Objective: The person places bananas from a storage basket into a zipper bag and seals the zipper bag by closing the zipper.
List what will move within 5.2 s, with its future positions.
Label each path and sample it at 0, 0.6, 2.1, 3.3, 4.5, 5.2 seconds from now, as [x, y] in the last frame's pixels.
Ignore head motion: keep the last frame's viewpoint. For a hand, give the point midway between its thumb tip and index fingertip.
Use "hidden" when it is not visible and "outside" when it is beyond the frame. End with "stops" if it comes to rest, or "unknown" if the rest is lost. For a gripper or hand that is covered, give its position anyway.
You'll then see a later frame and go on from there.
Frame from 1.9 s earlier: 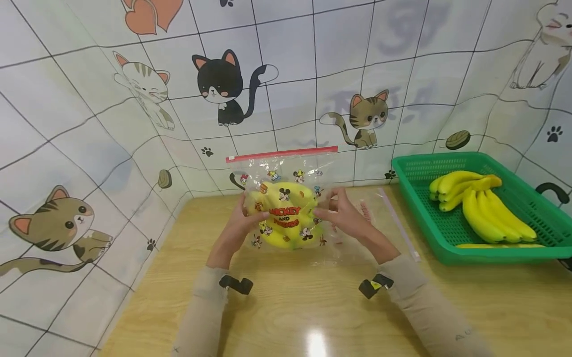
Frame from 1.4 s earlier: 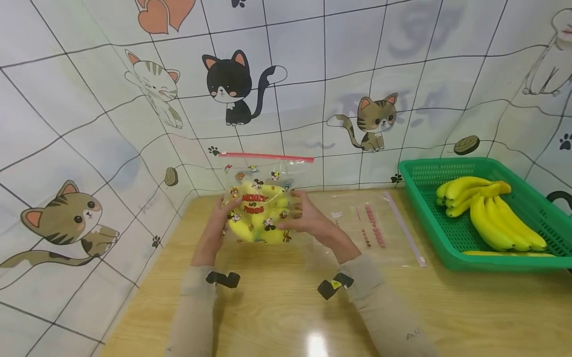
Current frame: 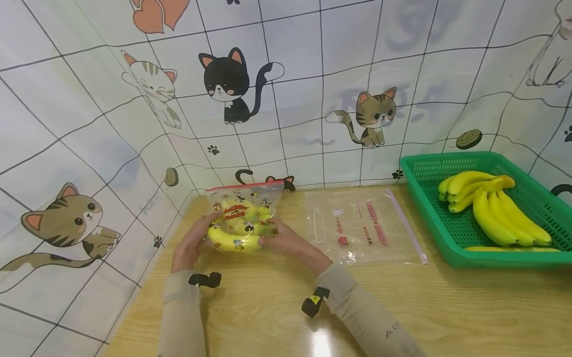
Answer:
clear bag with pink zipper: [361, 226] [361, 226] [361, 226] [357, 230] [346, 227] [338, 240]
left hand: [220, 213] [223, 218] [313, 202] [413, 231] [384, 211] [357, 217]
right hand: [265, 230] [265, 231] [359, 184] [427, 177] [409, 182] [354, 202]

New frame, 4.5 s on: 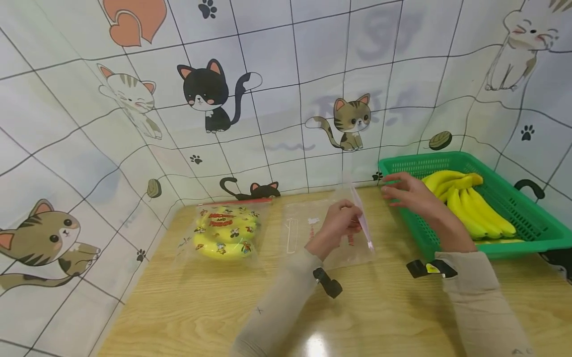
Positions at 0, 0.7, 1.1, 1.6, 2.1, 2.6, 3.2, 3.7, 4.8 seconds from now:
clear bag with pink zipper: [327, 229] [318, 241] [315, 241] [309, 235] [306, 236] [302, 229] [302, 235] [300, 234] [295, 232]
left hand: [364, 212] [337, 218] [331, 220] [310, 212] [304, 207] [279, 204] [300, 196] [297, 195] [292, 195]
right hand: [385, 183] [334, 204] [334, 210] [335, 214] [338, 218] [348, 218] [339, 212] [352, 197] unknown

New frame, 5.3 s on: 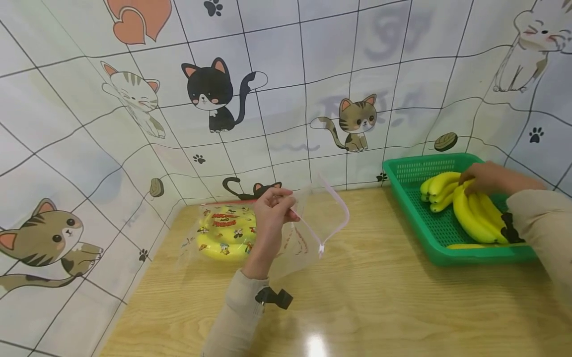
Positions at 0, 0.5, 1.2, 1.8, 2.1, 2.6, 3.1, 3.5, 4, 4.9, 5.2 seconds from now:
large banana bunch: hidden hidden [442, 178] [392, 179] [370, 180] [332, 178] [327, 186] [324, 200] [322, 215] [320, 227] [320, 228]

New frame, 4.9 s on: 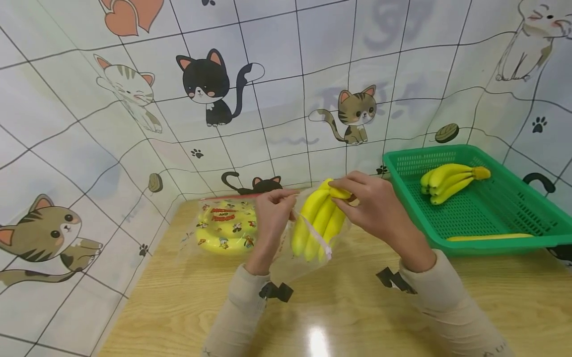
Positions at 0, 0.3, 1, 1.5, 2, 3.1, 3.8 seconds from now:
large banana bunch: [318, 221] [318, 222] [305, 235] [296, 241] [289, 240] [286, 240] [285, 237]
left hand: [299, 195] [299, 194] [302, 189] [299, 187] [293, 185] [287, 183] [285, 183]
right hand: [337, 193] [337, 194] [323, 207] [310, 212] [299, 209] [297, 207] [341, 181]

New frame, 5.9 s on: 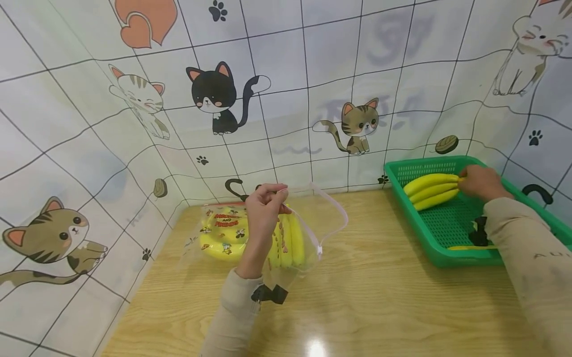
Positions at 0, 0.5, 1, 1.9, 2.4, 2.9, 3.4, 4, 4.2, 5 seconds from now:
small banana bunch: hidden [431, 186] [436, 185] [423, 162] [391, 159] [352, 167] [323, 184] [311, 205] [308, 212] [301, 242]

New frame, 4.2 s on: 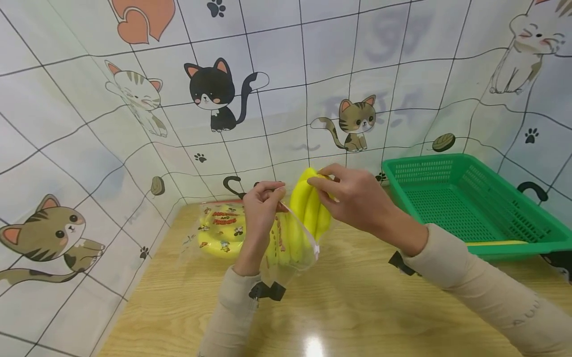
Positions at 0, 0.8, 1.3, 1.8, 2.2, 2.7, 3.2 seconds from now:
small banana bunch: [310, 205] [302, 235] [300, 233] stops
right hand: [317, 189] [298, 202] [295, 198] [296, 197] [298, 203] [301, 206] [323, 190]

